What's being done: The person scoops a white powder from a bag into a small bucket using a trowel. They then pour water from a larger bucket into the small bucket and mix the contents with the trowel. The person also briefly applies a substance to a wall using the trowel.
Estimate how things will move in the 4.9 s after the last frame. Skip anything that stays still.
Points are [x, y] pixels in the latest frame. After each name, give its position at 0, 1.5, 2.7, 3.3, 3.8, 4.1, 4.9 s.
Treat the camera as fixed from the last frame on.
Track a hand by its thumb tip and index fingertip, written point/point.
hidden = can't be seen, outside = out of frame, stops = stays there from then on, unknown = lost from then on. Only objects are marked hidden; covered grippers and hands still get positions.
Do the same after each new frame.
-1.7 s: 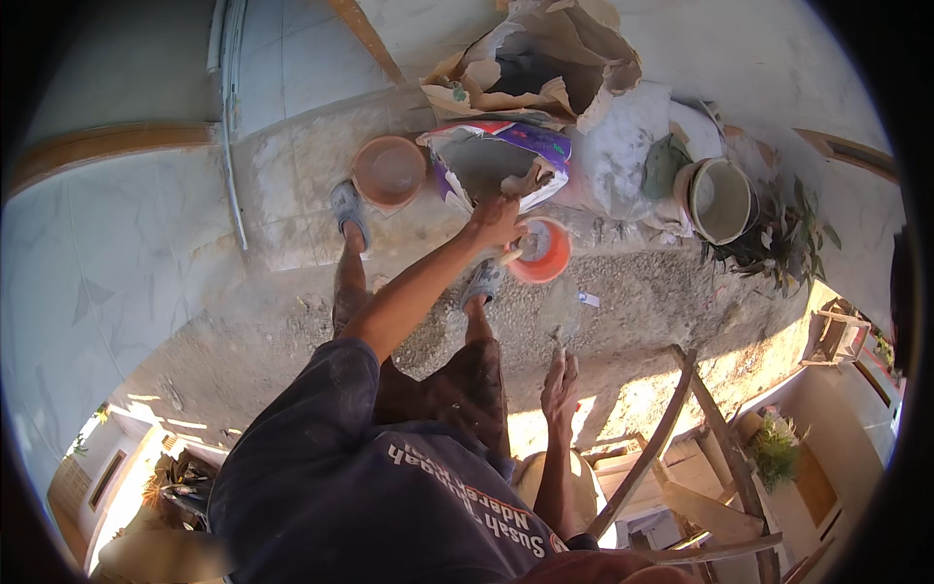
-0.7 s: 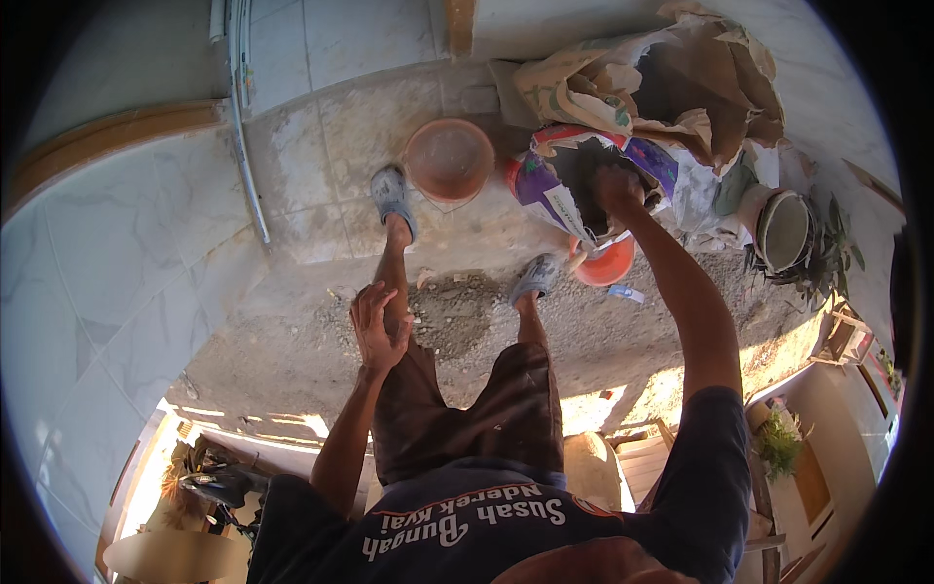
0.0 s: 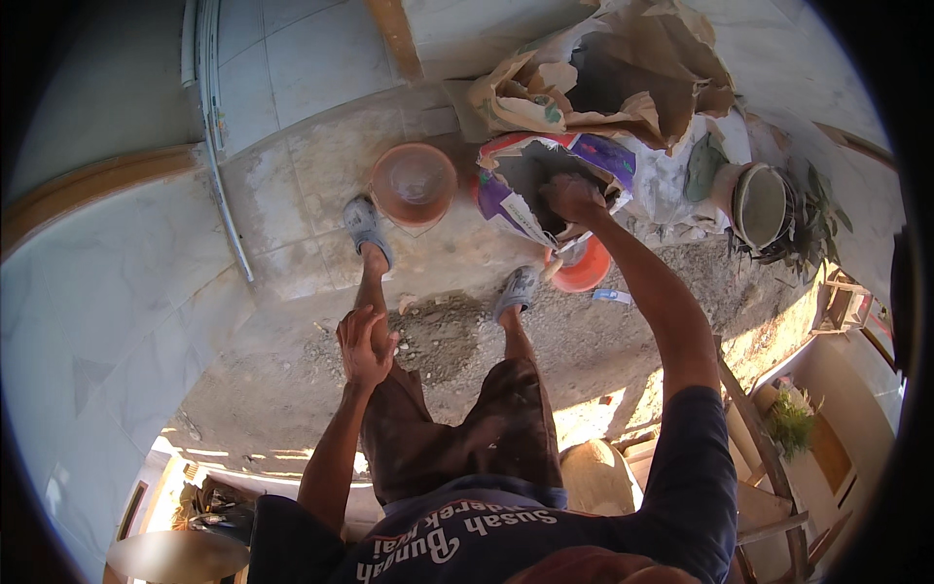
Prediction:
metal trowel: [531, 175] [544, 204] [418, 190] [420, 189] [416, 200] [418, 231] hidden
left hand: [395, 334]/[381, 315] [398, 327]/[384, 311] [370, 347]/[355, 325] [372, 344]/[358, 322] [374, 343]/[362, 322] [383, 337]/[371, 319] [389, 332]/[374, 315]
right hand: [547, 190]/[552, 188] [589, 232]/[594, 227] [428, 209]/[440, 205] [427, 206]/[443, 204] [419, 210]/[426, 224] [444, 261]/[448, 263] [555, 184]/[559, 181]

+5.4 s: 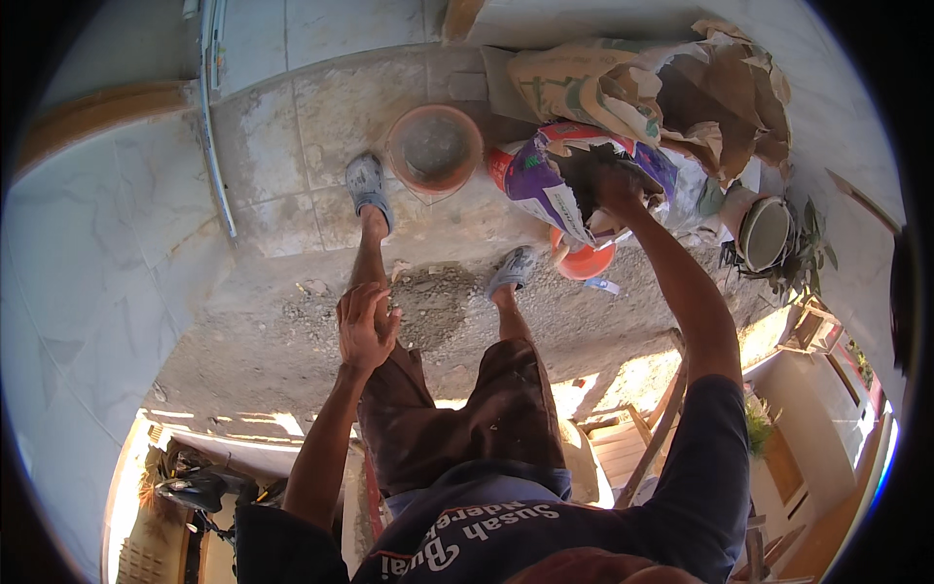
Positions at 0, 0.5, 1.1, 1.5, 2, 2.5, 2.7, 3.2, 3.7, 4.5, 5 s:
metal trowel: hidden hidden [587, 175] [618, 198] [521, 205] [461, 157] [448, 156] [455, 159] [444, 155] [434, 171] [562, 221]
left hand: [397, 312]/[385, 291] [401, 313]/[391, 293] [414, 311]/[404, 293] [418, 310]/[409, 293] [406, 310]/[395, 293] [392, 321]/[378, 299] [387, 323]/[373, 302] [389, 322]/[377, 300] [389, 320]/[377, 299] [396, 319]/[386, 297] [419, 308]/[409, 290]
right hand: [598, 184]/[602, 182] [580, 178]/[586, 174] [609, 197]/[622, 198] [645, 230]/[650, 224] [551, 242]/[563, 237] [468, 176]/[476, 174] [462, 175]/[470, 172] [466, 179]/[478, 176] [453, 168]/[467, 168] [446, 181]/[456, 193] [593, 272]/[599, 257]

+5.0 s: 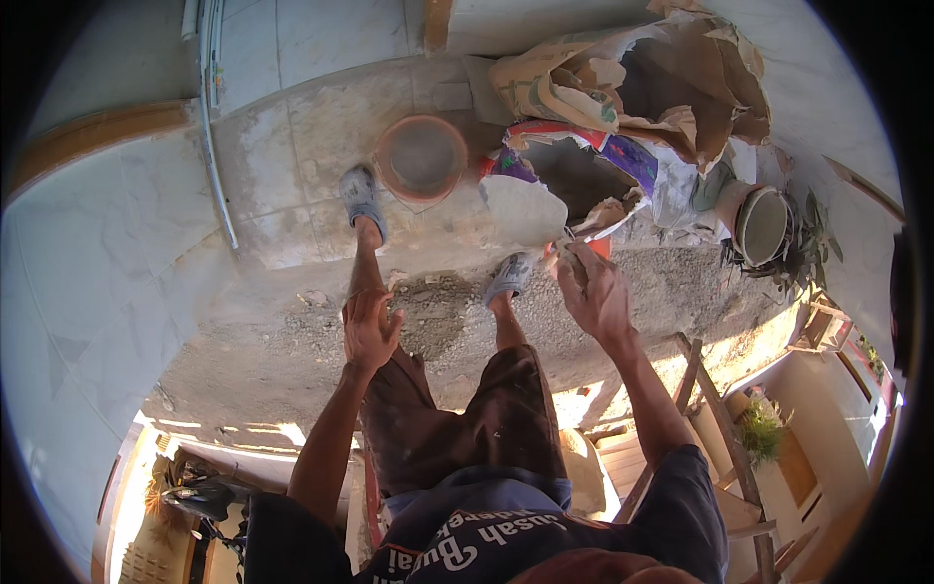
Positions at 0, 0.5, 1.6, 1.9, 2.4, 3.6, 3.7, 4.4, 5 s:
metal trowel: [530, 216] hidden hidden [551, 163] [575, 178] [437, 167] [438, 165] [434, 169] [426, 162]
left hand: [399, 312]/[389, 295] [401, 311]/[389, 294] [390, 311]/[379, 294] [396, 312]/[389, 295] [400, 314]/[390, 299] [373, 319]/[362, 300] stops
right hand: [564, 265]/[570, 250] [584, 183]/[588, 178] [567, 178]/[573, 175] [568, 178]/[579, 173] [600, 201]/[608, 204] [449, 186]/[457, 185] [446, 183]/[454, 183] [442, 180]/[454, 179] [425, 171]/[440, 181]

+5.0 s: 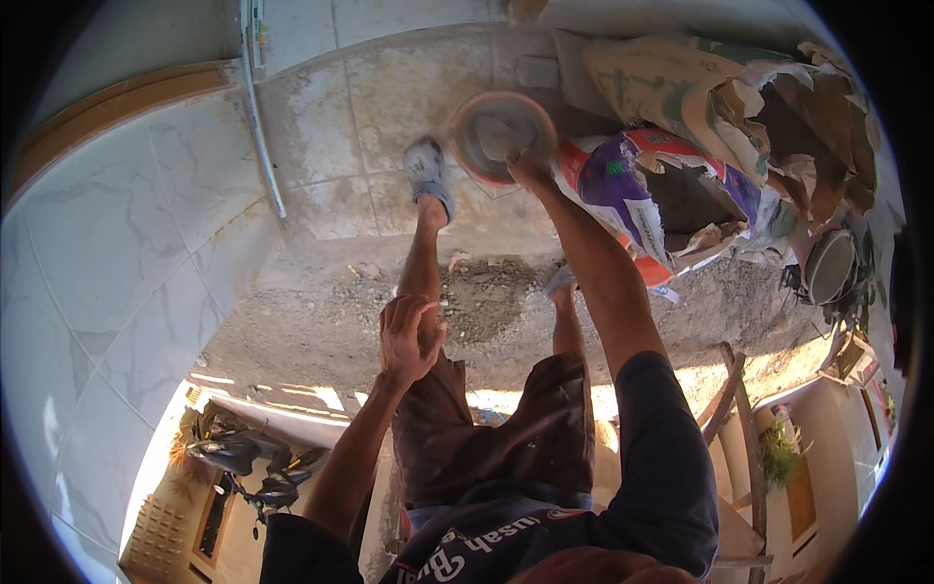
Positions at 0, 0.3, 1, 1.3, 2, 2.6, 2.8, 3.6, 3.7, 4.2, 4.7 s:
metal trowel: [504, 143] [497, 160] [707, 234] hidden hidden hidden hidden [673, 189] [686, 196] [656, 216] [523, 154]
left hand: [441, 325]/[433, 303] [446, 324]/[437, 302] [469, 318]/[458, 299] [473, 319]/[461, 299] [457, 321]/[446, 301] [466, 321]/[455, 301] [463, 325]/[452, 305] [475, 322]/[466, 304] [476, 323]/[465, 304] [467, 322]/[455, 303] [452, 330]/[439, 309]
right hand: [502, 153]/[517, 165] [509, 170]/[517, 186] [726, 288]/[735, 276] [671, 185]/[675, 181] [655, 182]/[657, 179] [659, 185]/[658, 183] [652, 189]/[651, 187] [696, 222]/[704, 222] [709, 230]/[717, 229] [689, 261]/[694, 253] [516, 179]/[523, 180]

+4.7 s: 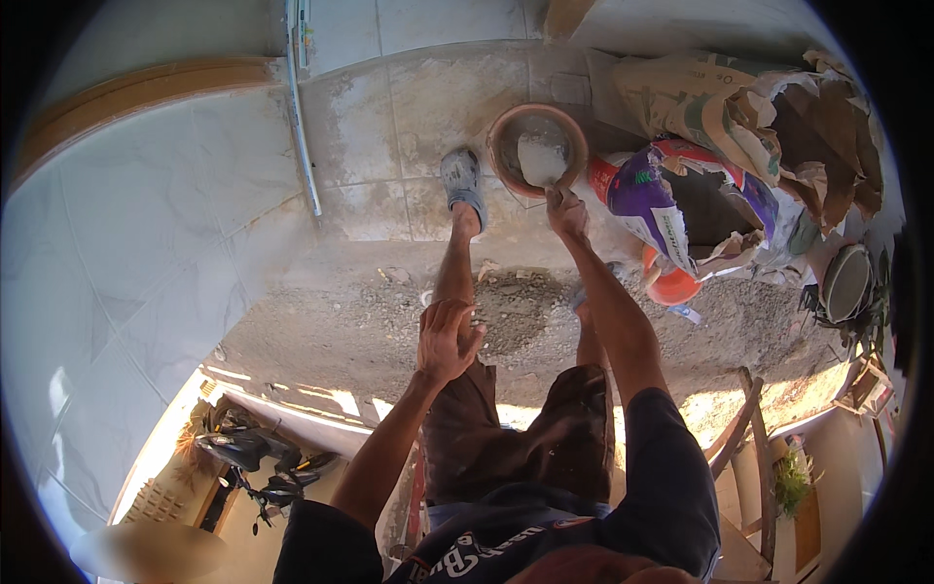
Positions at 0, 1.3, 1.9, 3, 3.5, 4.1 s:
metal trowel: [543, 165] [527, 165] [522, 165] [683, 221] [691, 182] [711, 190]
left hand: [476, 329]/[465, 309] [473, 325]/[463, 304] [477, 325]/[469, 304] [505, 319]/[496, 302] stops
right hand: [537, 189]/[543, 191] [533, 177]/[546, 179] [522, 178]/[526, 195] [706, 244]/[709, 240] [702, 217]/[701, 214] [709, 225]/[709, 224]

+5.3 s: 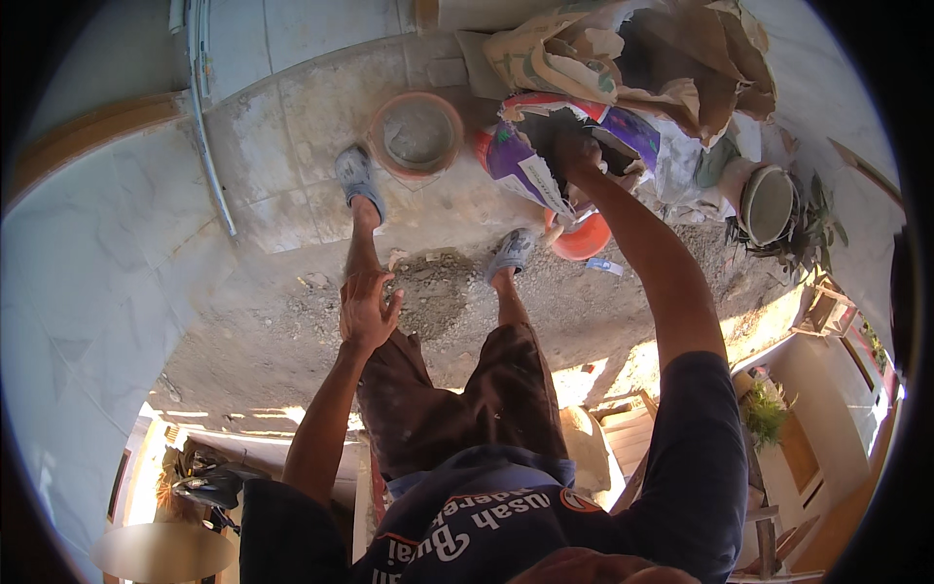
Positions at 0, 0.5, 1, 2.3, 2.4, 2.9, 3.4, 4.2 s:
metal trowel: hidden hidden [542, 137] [550, 172] [512, 175] [428, 137] [430, 137] [420, 149]
left hand: [400, 291]/[390, 276] [398, 298]/[387, 282] [400, 293]/[389, 280] [396, 292]/[385, 280] [392, 294]/[381, 281] [383, 305]/[370, 288] [374, 303]/[361, 288] [374, 300]/[364, 283]
right hand: [564, 147]/[569, 150] [564, 153]/[567, 153] [565, 154]/[564, 151] [590, 207]/[598, 189] [545, 208]/[556, 195] [434, 161]/[446, 160] [439, 152]/[451, 152] [426, 161]/[437, 168]

